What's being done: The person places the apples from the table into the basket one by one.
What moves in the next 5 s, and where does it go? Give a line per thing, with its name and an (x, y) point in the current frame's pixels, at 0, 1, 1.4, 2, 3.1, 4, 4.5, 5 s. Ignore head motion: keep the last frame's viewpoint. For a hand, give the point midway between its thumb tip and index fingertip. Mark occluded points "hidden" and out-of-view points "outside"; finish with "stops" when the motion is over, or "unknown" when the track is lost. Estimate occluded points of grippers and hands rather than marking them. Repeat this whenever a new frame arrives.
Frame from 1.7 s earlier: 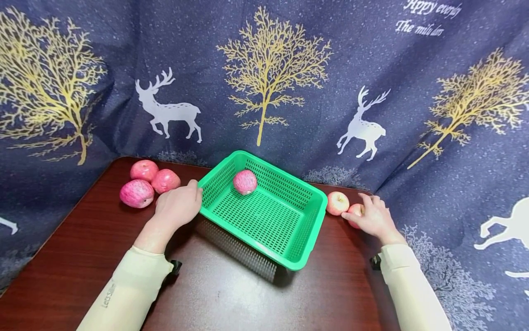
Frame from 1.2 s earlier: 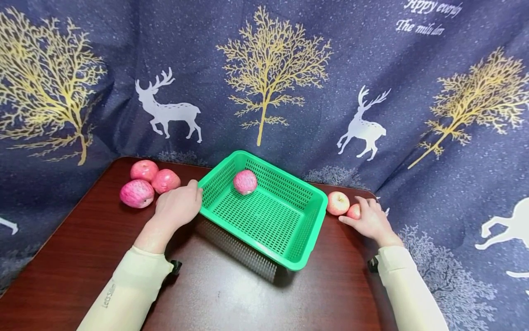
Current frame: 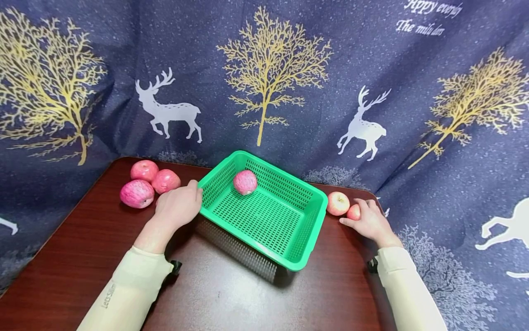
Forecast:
red-yellow apple: (355, 212) (355, 212) (355, 213) (355, 213) (357, 213) (360, 208) (362, 204) (362, 199)
right hand: (348, 210) (349, 212) (349, 212) (349, 213) (353, 213) (355, 207) (356, 203) (356, 199)

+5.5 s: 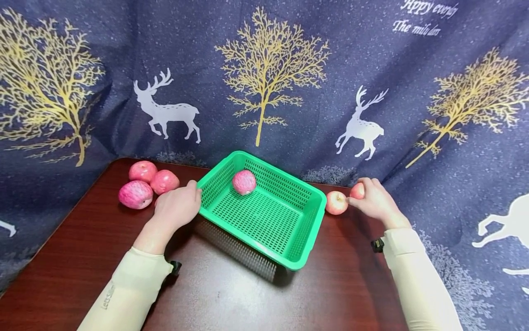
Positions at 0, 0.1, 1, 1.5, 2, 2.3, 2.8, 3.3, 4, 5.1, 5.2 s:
red-yellow apple: (359, 192) (358, 190) (348, 182) (340, 179) (334, 174) (329, 174) (321, 173) (314, 171) (303, 169) (287, 170) (286, 170)
right hand: (353, 192) (353, 190) (341, 181) (334, 177) (327, 175) (321, 173) (313, 171) (306, 170) (295, 168) (280, 170) (278, 170)

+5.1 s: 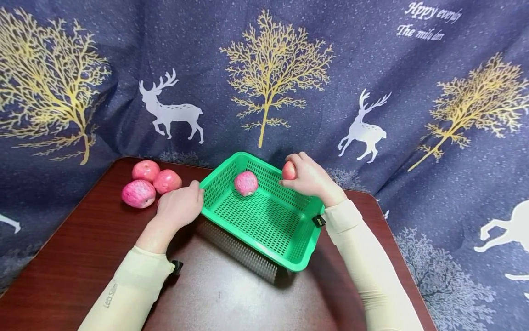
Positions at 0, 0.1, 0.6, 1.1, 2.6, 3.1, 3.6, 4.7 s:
red-yellow apple: (290, 171) (288, 171) (283, 172) (277, 175) (265, 187) (263, 188) (262, 190) (260, 193)
right hand: (282, 171) (281, 172) (275, 172) (269, 176) (257, 189) (257, 190) (256, 193) (254, 195)

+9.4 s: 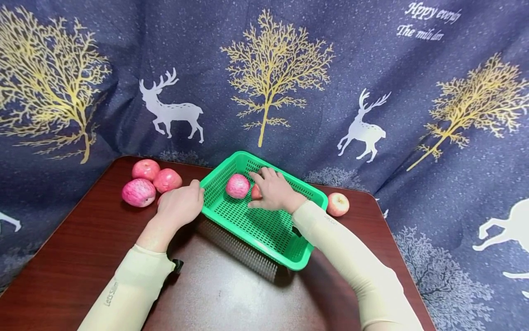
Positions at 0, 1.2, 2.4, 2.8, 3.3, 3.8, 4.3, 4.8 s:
right hand: (248, 190) (248, 186) (256, 180) (259, 177) (262, 175) (266, 174) (272, 174) (280, 175)

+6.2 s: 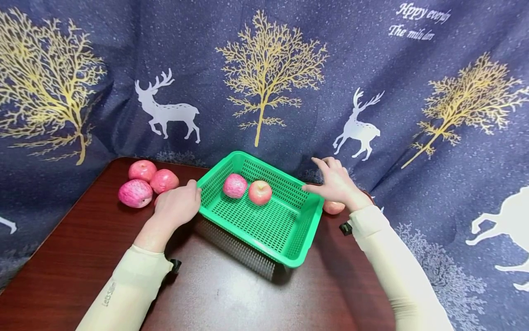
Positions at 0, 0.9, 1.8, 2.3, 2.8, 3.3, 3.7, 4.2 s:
right hand: (307, 173) (318, 178) (322, 181) (326, 180) (328, 183) (328, 189) (326, 190) (323, 193)

